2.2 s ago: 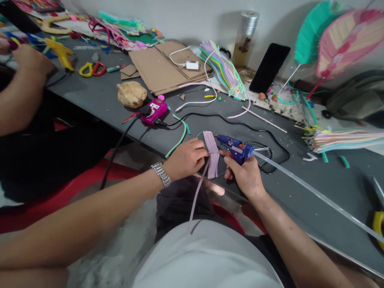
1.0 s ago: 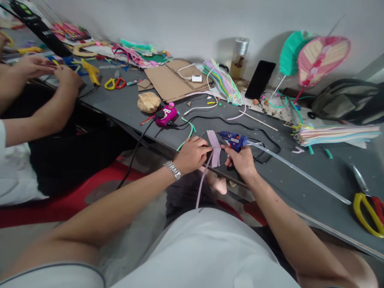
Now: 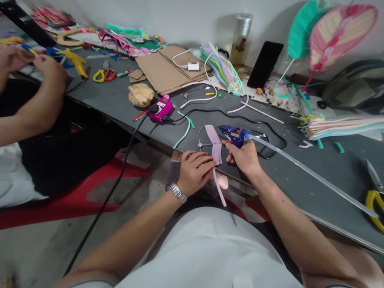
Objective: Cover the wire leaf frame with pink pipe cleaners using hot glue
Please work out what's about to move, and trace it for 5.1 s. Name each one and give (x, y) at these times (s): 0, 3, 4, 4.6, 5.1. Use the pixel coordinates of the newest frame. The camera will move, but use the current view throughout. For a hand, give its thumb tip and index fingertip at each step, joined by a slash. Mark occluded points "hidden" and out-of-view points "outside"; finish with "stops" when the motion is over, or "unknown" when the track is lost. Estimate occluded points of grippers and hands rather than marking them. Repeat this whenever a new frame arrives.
blue hot glue gun: (235, 134) (280, 183) (240, 178) stops
long pink pipe cleaner: (218, 184) (224, 178) (221, 180) stops
right hand: (224, 142)/(224, 144) (266, 181)/(269, 176) (240, 180)/(243, 181) stops

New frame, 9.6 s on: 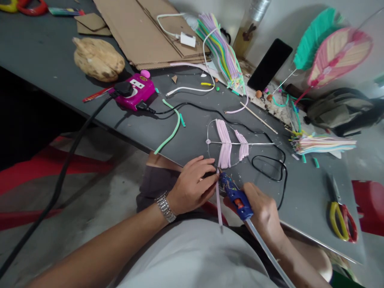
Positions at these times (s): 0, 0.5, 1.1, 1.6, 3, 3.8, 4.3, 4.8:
blue hot glue gun: (237, 198) (237, 199) (237, 198) (238, 199) (238, 197) (240, 195) stops
right hand: (238, 196)/(246, 206) (240, 196)/(246, 207) (239, 197)/(246, 206) (240, 196)/(247, 207) (239, 196)/(246, 207) (239, 194)/(249, 205) (240, 196)/(254, 203) (240, 197)/(252, 204)

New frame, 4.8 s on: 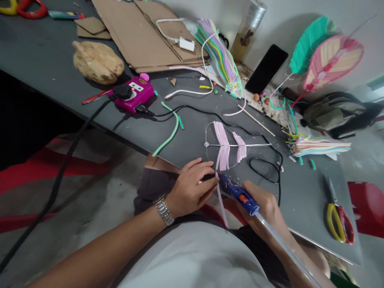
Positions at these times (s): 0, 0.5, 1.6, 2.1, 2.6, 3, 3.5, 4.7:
blue hot glue gun: (240, 195) (255, 191) (246, 171) (247, 197) (246, 194) (246, 195) (246, 195) (307, 194)
long pink pipe cleaner: (221, 200) (223, 199) (231, 196) stops
right hand: (238, 199)/(249, 206) (245, 191)/(256, 202) (237, 176)/(238, 176) (244, 199)/(255, 206) (246, 194)/(254, 204) (245, 193)/(254, 204) (245, 194)/(255, 205) (302, 220)/(317, 207)

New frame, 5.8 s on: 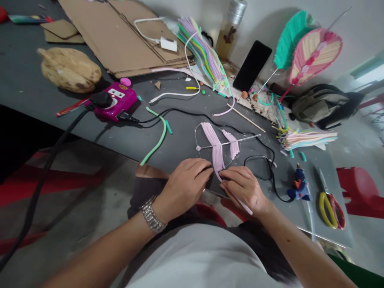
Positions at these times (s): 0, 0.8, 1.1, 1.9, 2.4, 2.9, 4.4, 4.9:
long pink pipe cleaner: (234, 194) (236, 200) (240, 199) (238, 157) (225, 149) (221, 147) (218, 148) (217, 148)
left hand: (207, 178)/(214, 171) (208, 170)/(216, 168) (209, 170)/(216, 169) (209, 169)/(215, 171) (210, 170)/(216, 171) (210, 171)/(216, 170) (212, 177)/(221, 174) (214, 177)/(221, 173)
right hand: (224, 185)/(221, 189) (223, 185)/(223, 194) (225, 184)/(224, 192) (222, 163)/(222, 167) (215, 158)/(216, 161) stops

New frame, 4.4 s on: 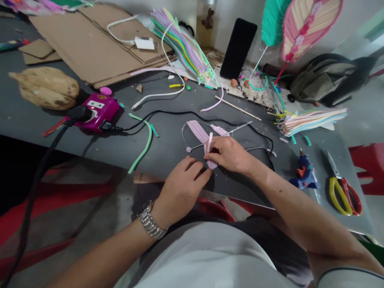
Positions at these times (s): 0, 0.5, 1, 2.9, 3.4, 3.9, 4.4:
wire leaf frame with pink pipe cleaners: (208, 143) (208, 143) (208, 143) (260, 179) (260, 187) (251, 190) (253, 196)
long pink pipe cleaner: (209, 145) (208, 145) (208, 145) (309, 179) (297, 194) (291, 197) (285, 194)
left hand: (203, 176)/(213, 172) (205, 177)/(213, 171) (200, 180)/(212, 172) (255, 197)/(232, 188) (252, 201)/(232, 193) (243, 200)/(225, 191) (246, 203)/(225, 193)
right hand: (205, 156)/(210, 158) (206, 155)/(209, 158) (205, 155)/(210, 157) outside/(356, 212) (342, 223)/(335, 218) (361, 253)/(333, 227) (342, 252)/(339, 246)

